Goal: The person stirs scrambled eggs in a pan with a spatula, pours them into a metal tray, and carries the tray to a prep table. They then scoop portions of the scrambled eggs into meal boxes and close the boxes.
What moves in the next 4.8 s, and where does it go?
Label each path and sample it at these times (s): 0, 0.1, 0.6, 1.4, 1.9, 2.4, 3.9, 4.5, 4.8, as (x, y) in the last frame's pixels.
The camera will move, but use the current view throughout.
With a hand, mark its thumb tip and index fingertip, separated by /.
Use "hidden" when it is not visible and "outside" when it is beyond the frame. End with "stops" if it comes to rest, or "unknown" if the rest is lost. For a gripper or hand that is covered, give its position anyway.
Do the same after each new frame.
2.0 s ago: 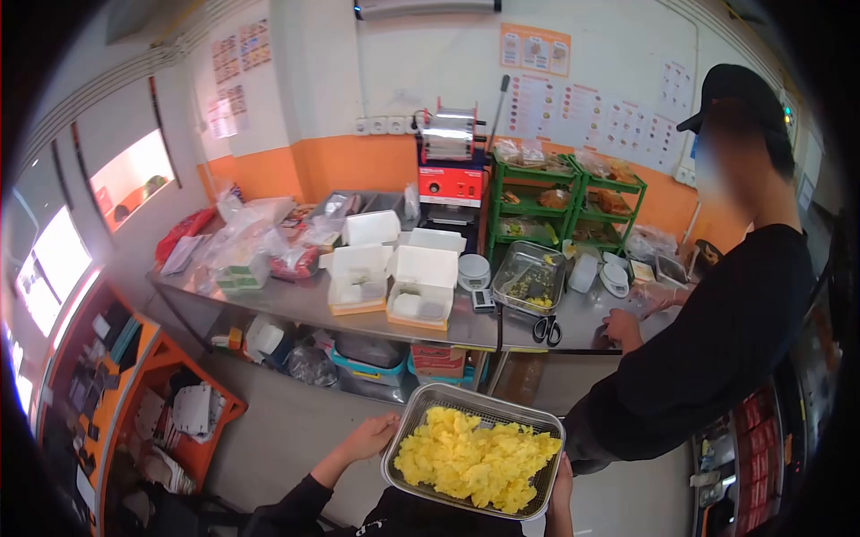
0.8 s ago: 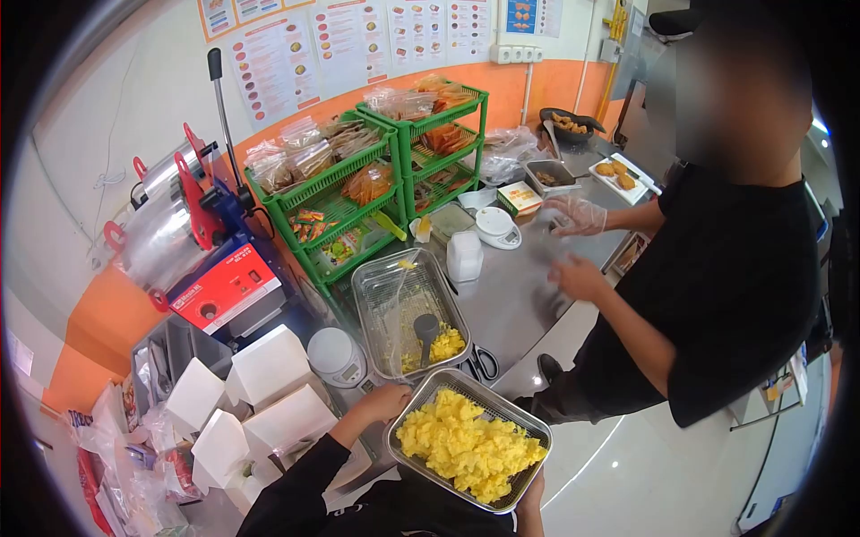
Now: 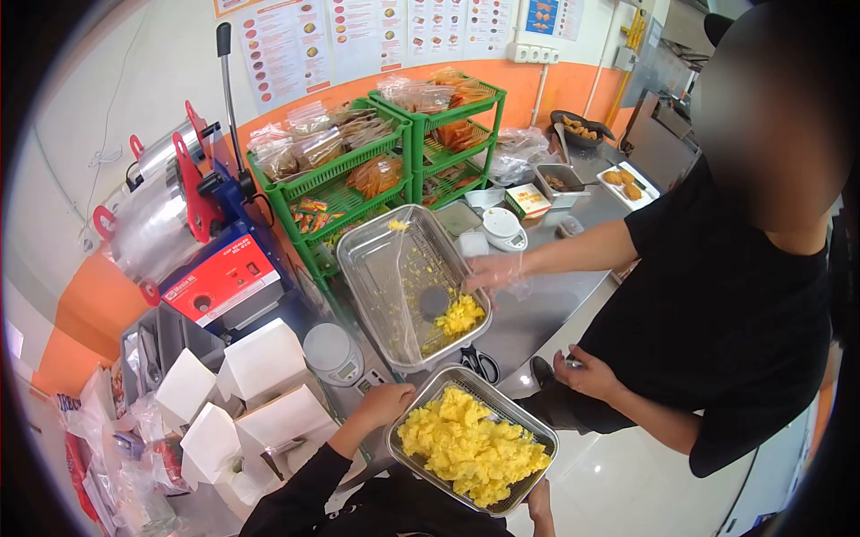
metal tray full of scrambled eggs: (472, 442) (472, 444) (437, 401) (404, 318) stops
left hand: (414, 396)/(411, 396) (414, 397)/(412, 397) (378, 348)/(377, 349) (377, 258)/(367, 267) (349, 374)/(340, 355) (328, 497)/(335, 477) (356, 460)/(355, 445) (396, 489)/(406, 459) (418, 496)/(429, 472)
right hand: (543, 468)/(520, 479) (543, 469)/(522, 478) (502, 444)/(481, 451) (438, 371)/(432, 373) (359, 229)/(381, 242) (359, 230)/(358, 232) (395, 472)/(380, 453) (404, 477)/(404, 468) (411, 468)/(385, 472)

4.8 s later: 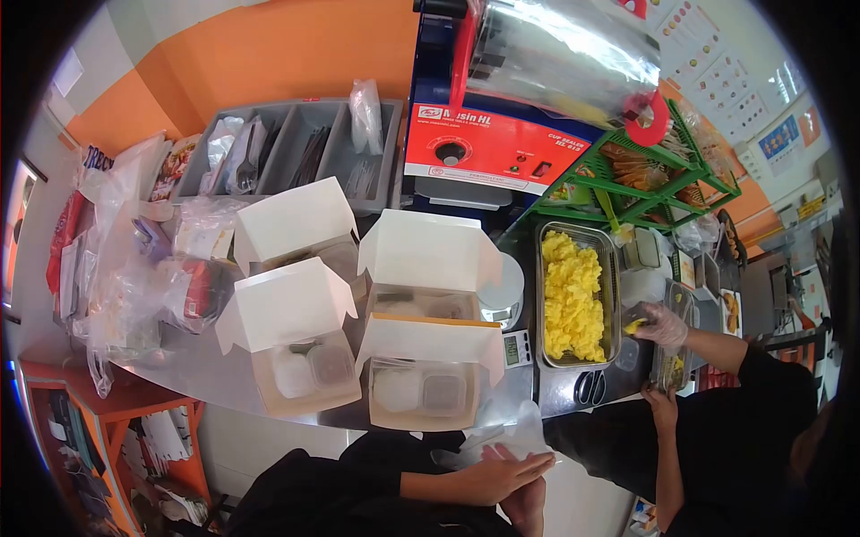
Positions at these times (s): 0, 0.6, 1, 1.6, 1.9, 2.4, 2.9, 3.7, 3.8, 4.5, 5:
left hand: (516, 481)/(546, 465) (522, 514)/(556, 497) (530, 515)/(550, 500) (597, 479)/(621, 452) (532, 465)/(539, 458) (513, 498)/(534, 458) (479, 526)/(514, 511) (625, 493)/(627, 487) (629, 498)/(630, 493) (634, 492)/(635, 490) (581, 510)/(586, 502)
right hand: (532, 455)/(501, 446) (548, 459)/(525, 440) (563, 457)/(519, 442) (619, 483)/(569, 455) (611, 493)/(560, 480) (596, 504)/(538, 503) (531, 502)/(478, 491) (659, 459)/(641, 427) (654, 445)/(629, 421) (677, 433)/(657, 404) (637, 430)/(611, 407)

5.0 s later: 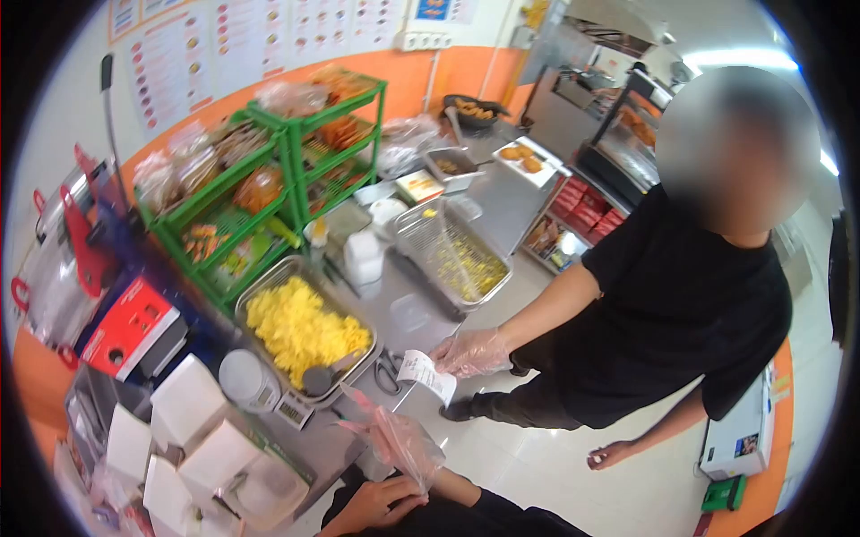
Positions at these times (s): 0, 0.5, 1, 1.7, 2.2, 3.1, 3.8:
white paper receipt: (426, 375) (367, 426) (283, 473) (242, 510) (256, 493) (311, 449) (314, 452)
left hand: (421, 504)/(422, 494) (373, 425)/(365, 416) (298, 461)/(296, 454) (247, 522)/(258, 470) (253, 512)/(266, 459) (314, 459)/(304, 440) (321, 464)/(301, 452)
right hand: (378, 411)/(359, 402) (424, 498)/(408, 446) (428, 440)/(367, 403) (340, 425)/(281, 385) (331, 431)/(288, 370) (251, 409)/(231, 380) (283, 415)/(277, 407)

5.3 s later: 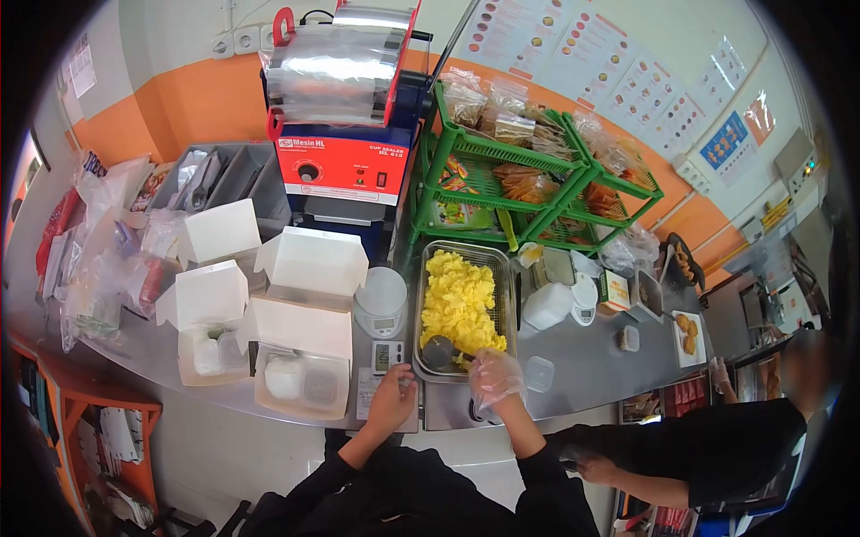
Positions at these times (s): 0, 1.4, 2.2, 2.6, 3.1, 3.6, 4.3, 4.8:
gray measuring scoop: (439, 352) (434, 330) (442, 356) (449, 354) (350, 370) (329, 370) (336, 365) (316, 368)
left hand: (414, 386)/(407, 367) (418, 391)/(409, 368) (422, 398)/(414, 374) (277, 437)/(279, 443) (298, 418)/(297, 396) (307, 416)/(311, 386) (298, 424)/(305, 405) (293, 419)/(299, 407)
right hand: (473, 367)/(477, 362) (448, 369)/(449, 361) (464, 360)/(462, 373) (472, 368)/(465, 381) (372, 395)/(368, 411) (338, 396)/(329, 410) (303, 397)/(314, 399) (302, 401)/(313, 397)

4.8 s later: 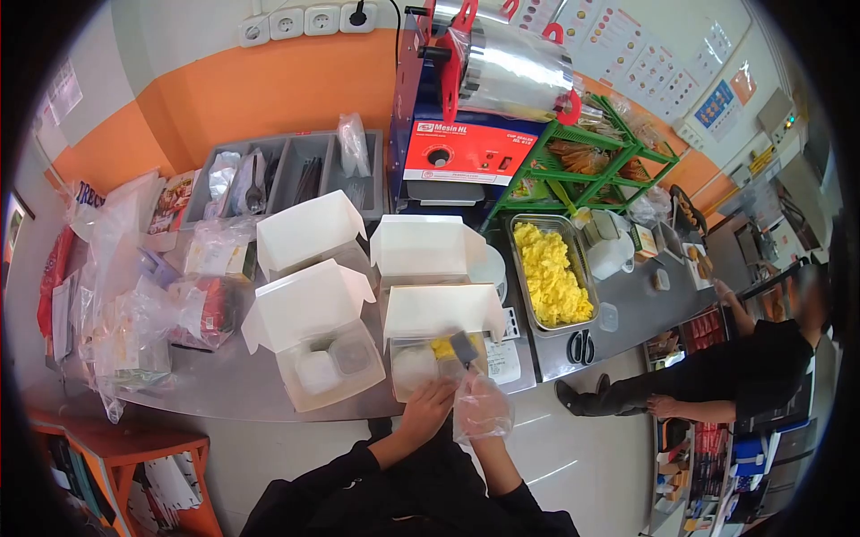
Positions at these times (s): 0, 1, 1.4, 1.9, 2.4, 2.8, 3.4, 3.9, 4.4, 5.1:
gray measuring scoop: (462, 348) (547, 313) (546, 308) (556, 306) (564, 301) (536, 304) (350, 345) (345, 338) (340, 338) (562, 287)
left hand: (449, 404)/(454, 390) (549, 356)/(543, 329) (553, 353)/(547, 331) (558, 362)/(532, 340) (560, 372)/(543, 347) (381, 420)/(360, 383) (344, 396)/(344, 374) (319, 397)/(323, 376) (288, 352)/(284, 341) (450, 472)/(473, 453)
right hand: (466, 381)/(471, 375) (568, 327)/(569, 329) (567, 313)/(564, 315) (572, 318)/(570, 321) (586, 310)/(581, 317) (577, 325)/(569, 331) (357, 374)/(364, 367) (347, 374)/(354, 363) (346, 377)/(352, 361) (576, 318)/(575, 318)

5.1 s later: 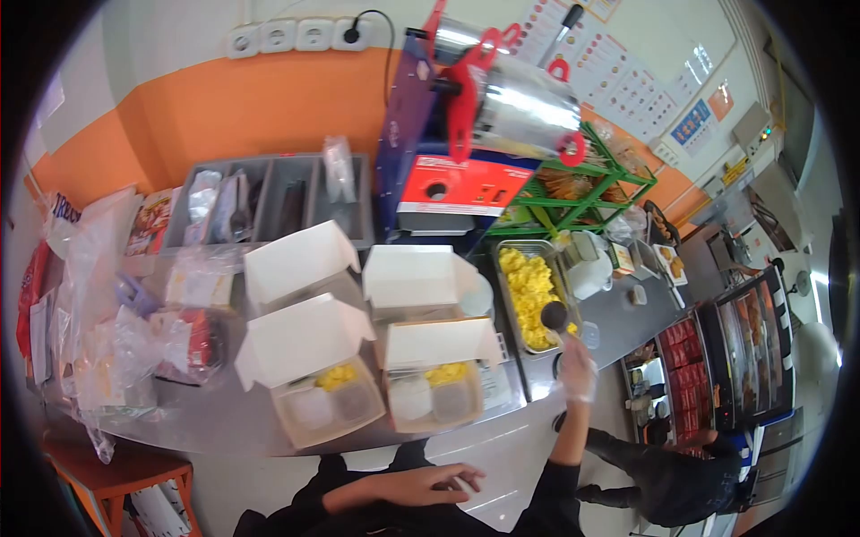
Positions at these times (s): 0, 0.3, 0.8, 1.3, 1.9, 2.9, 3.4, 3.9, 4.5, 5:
gray measuring scoop: (554, 315) (531, 320) (536, 331) (545, 326) (537, 312) (469, 304) (455, 311) (447, 313) (450, 313) (540, 297)
white cardboard meal box: (433, 383) (433, 383) (433, 383) (442, 375) (429, 402) (437, 395) (437, 398) (442, 397) (441, 396) (478, 362)
left hand: (465, 498)/(483, 478) (546, 394)/(527, 379) (547, 378)/(532, 362) (475, 314)/(463, 305) (445, 370)/(443, 319) (458, 348)/(448, 345) (463, 363)/(449, 366) (464, 366)/(450, 374) (465, 365)/(450, 369) (554, 416)/(557, 392)
right hand: (568, 345)/(566, 343) (546, 339)/(544, 333) (558, 344)/(553, 342) (565, 340)/(561, 341) (561, 329)/(556, 335) (496, 323)/(491, 320) (478, 327)/(472, 324) (460, 285)/(457, 298) (451, 273)/(459, 285) (587, 301)/(571, 298)

